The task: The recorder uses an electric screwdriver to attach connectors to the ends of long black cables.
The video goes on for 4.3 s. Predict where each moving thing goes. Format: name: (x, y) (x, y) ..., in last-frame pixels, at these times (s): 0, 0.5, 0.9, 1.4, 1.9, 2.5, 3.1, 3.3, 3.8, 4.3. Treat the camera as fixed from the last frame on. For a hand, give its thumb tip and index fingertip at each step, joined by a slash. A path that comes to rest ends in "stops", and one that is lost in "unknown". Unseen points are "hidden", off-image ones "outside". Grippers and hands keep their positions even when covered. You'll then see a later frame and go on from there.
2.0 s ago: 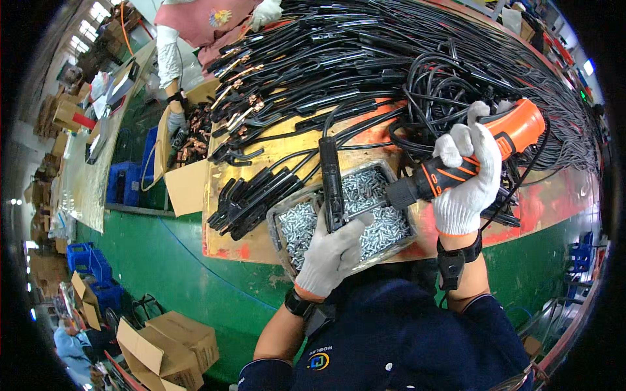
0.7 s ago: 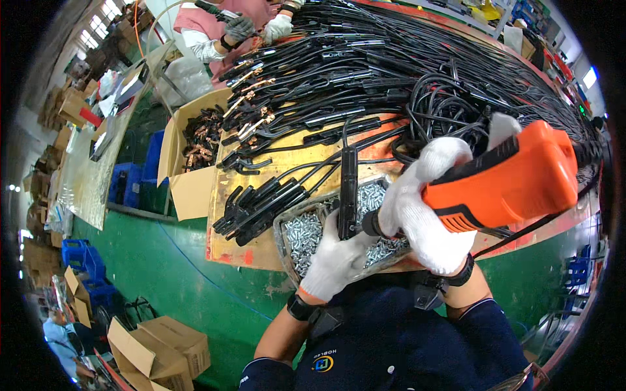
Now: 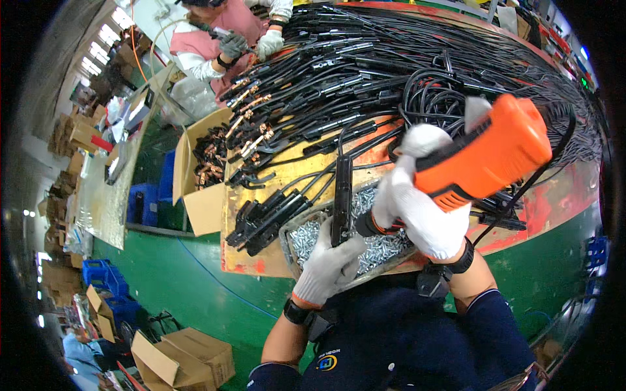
orange electric screwdriver: (465, 171) (415, 187) (385, 197) (397, 207) stops
black electrode holder with cable: (342, 198) (272, 207) (283, 216) (286, 212) (286, 212) (286, 212) hidden hidden hidden hidden
black electrode holder with cable: (338, 139) (338, 139) (338, 139) (338, 139) (323, 147) (296, 154) (276, 184) (303, 192) (347, 218) (398, 208)
left hand: (363, 243)/(348, 221) (241, 227)/(251, 202) (254, 244)/(256, 216) (236, 202)/(247, 189) (242, 200)/(252, 190) (229, 172)/(228, 164) (242, 214)/(241, 195) (261, 228)/(261, 207) (316, 236)/(319, 214) (381, 235)/(377, 217)
right hand: (395, 193)/(406, 140) (414, 179)/(427, 140) (376, 202)/(387, 160) (355, 137)/(349, 126) (364, 145)/(358, 137) (336, 162)/(323, 151) (312, 192)/(289, 171) (331, 197)/(318, 168) (361, 218)/(349, 196) (404, 127)/(395, 128)

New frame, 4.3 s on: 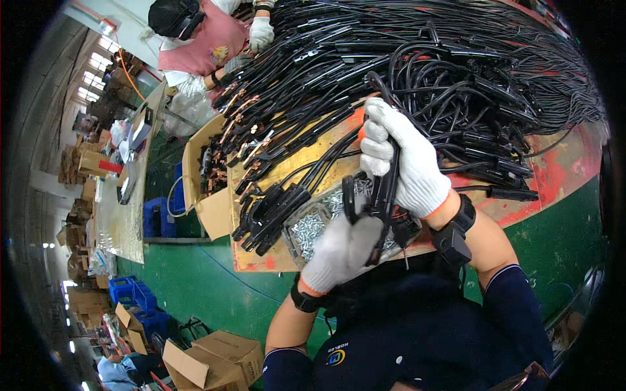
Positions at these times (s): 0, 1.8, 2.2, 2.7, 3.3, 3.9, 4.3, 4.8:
orange electric screwdriver: (403, 227) (389, 169) (339, 199) (310, 186) (312, 186) (414, 174) (414, 173) (407, 168)
black electrode holder with cable: (383, 191) (302, 190) (293, 173) (297, 167) (294, 169) (317, 194) (322, 193) (322, 192)
left hand: (376, 219)/(371, 201) (318, 234)/(313, 211) (308, 208)/(305, 197) (310, 204)/(305, 184) (303, 204)/(307, 189) (303, 211)/(336, 211) (296, 214)/(347, 223) (308, 210)/(349, 213)
right hand: (379, 105)/(371, 107) (418, 142)/(406, 117) (367, 182)/(366, 179) (346, 163)/(375, 112) (351, 162)/(355, 140) (460, 128)/(465, 90) (449, 135)/(451, 101) (439, 135)/(433, 129)

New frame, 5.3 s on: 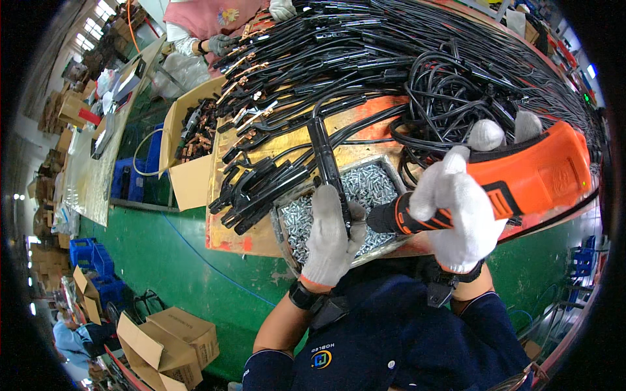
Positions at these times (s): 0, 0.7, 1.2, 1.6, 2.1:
orange electric screwdriver: (484, 191) (495, 167) (474, 195) (457, 193) (476, 159)
left hand: (319, 190)/(348, 206) (315, 184)/(355, 201) (330, 201)/(328, 212) (335, 203)/(332, 203) (345, 216)/(345, 203)
right hand: (448, 169)/(485, 109) (415, 184)/(414, 159) (442, 198)/(471, 145) (424, 196)/(435, 160) (489, 134)/(498, 113)

